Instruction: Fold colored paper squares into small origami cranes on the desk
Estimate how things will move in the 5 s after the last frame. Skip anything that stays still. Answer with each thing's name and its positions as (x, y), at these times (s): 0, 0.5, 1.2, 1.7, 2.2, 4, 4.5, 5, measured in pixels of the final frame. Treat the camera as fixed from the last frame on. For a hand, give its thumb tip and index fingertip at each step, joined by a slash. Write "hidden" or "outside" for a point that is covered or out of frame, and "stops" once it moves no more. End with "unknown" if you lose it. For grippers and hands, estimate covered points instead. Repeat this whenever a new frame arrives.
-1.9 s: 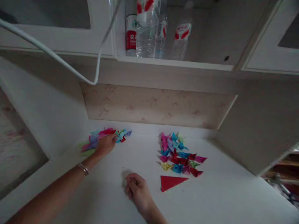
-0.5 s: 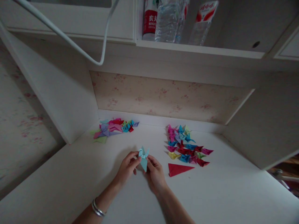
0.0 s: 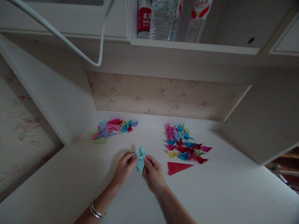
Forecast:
pale mint paper crane: (141, 158) (142, 158) (141, 161) (141, 161) (139, 154) (193, 133) stops
left hand: (139, 156)/(139, 158) (140, 158)/(142, 155) (140, 159)/(143, 158) (141, 159)/(143, 158) (140, 153)/(139, 154) (196, 128)/(194, 126) (192, 127)/(192, 129) (147, 153)/(146, 157)

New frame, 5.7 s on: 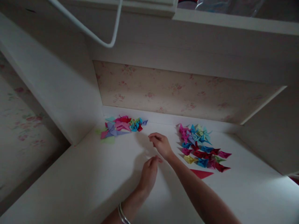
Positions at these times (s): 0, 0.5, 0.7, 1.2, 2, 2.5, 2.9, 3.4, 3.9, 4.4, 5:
bright blue paper crane: (135, 127) (135, 127) (134, 128) (135, 133) (133, 138) (164, 156) (163, 165) (163, 161) (163, 161) stops
left hand: (157, 157)/(162, 164) (160, 159)/(166, 167) (161, 161)/(167, 166) (162, 161)/(167, 167) (166, 169)/(171, 171) (161, 160)/(161, 158) (162, 164)/(161, 164) (161, 163)/(160, 164) (160, 163)/(157, 166) (161, 162)/(158, 166) (161, 162)/(160, 164)
right hand: (151, 138)/(147, 138) (136, 126)/(138, 125) (137, 126)/(137, 127) (139, 131)/(138, 131) (136, 138)/(134, 140) (170, 161)/(167, 157) (169, 166)/(168, 161) (173, 163)/(169, 160) (171, 164)/(168, 165) (172, 162)/(169, 162) (178, 159)/(172, 158)

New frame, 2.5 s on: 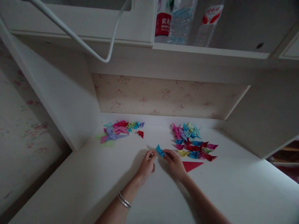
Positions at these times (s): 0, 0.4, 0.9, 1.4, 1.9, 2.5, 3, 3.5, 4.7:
bright blue paper crane: (160, 151) (160, 159) (159, 155) (160, 156) (161, 154) (161, 154) (162, 156) (162, 156) (203, 149)
left hand: (157, 153)/(157, 153) (158, 157)/(157, 158) (157, 156)/(156, 158) (156, 156)/(155, 160) (157, 156)/(155, 160) (157, 155)/(157, 159) (158, 157)/(159, 158) stops
right hand: (165, 154)/(163, 152) (165, 158)/(163, 155) (167, 155)/(164, 154) (166, 156)/(164, 158) (167, 154)/(164, 156) (171, 151)/(167, 151) (169, 153)/(166, 156) (170, 152)/(166, 154) (212, 148)/(208, 149)

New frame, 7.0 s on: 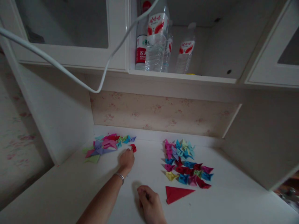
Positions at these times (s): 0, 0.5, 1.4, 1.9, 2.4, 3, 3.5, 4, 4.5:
red paper crane: (133, 147) (135, 147) (142, 188) (141, 187) stops
left hand: (131, 152)/(132, 154) (135, 151)/(134, 153) (135, 194)/(143, 194) (134, 187)/(136, 187) (136, 188)/(137, 190) (134, 186)/(135, 189) (135, 187)/(137, 186) (134, 184)/(136, 186) (135, 186)/(136, 188)
right hand: (139, 188)/(135, 195) (138, 190)/(134, 196) (148, 183)/(144, 178) (149, 183)/(145, 186) (148, 184)/(145, 190) stops

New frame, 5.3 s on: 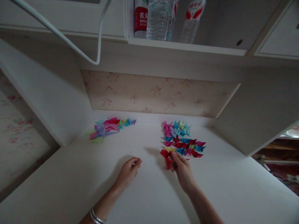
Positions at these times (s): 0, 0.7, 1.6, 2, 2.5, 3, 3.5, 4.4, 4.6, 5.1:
red paper crane: (167, 156) (207, 156) (204, 154) stops
lavender paper crane: (100, 130) (100, 130) (100, 130) (100, 130) (100, 130) (100, 130) (107, 129) (145, 161) (145, 162) (147, 159)
left hand: (142, 160)/(143, 164) (143, 162)/(143, 166) (143, 163)/(143, 167) (141, 162)/(142, 166) (108, 134)/(109, 137) (103, 129)/(98, 127) (107, 129)/(106, 131) (142, 155)/(142, 159) (142, 156)/(143, 161) (143, 159)/(144, 160)
right hand: (174, 153)/(170, 155) (213, 154)/(211, 155) (207, 147)/(205, 147) (154, 154)/(152, 155) (146, 160)/(144, 162) (147, 159)/(144, 162) (147, 159)/(144, 161) (149, 159)/(146, 162) (149, 159)/(147, 164) (151, 156)/(148, 160)

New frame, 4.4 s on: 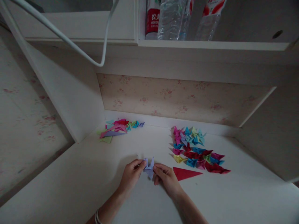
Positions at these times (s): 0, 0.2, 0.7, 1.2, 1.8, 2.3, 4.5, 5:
lavender paper crane: (149, 168) (149, 169) (152, 166) (152, 166) (152, 167) (152, 168) (208, 146) (207, 142)
left hand: (146, 161)/(147, 165) (147, 161)/(148, 167) (148, 165)/(149, 166) (148, 164)/(148, 169) (148, 165)/(149, 170) (147, 164)/(147, 163) (202, 141)/(202, 141) (181, 142)/(182, 142)

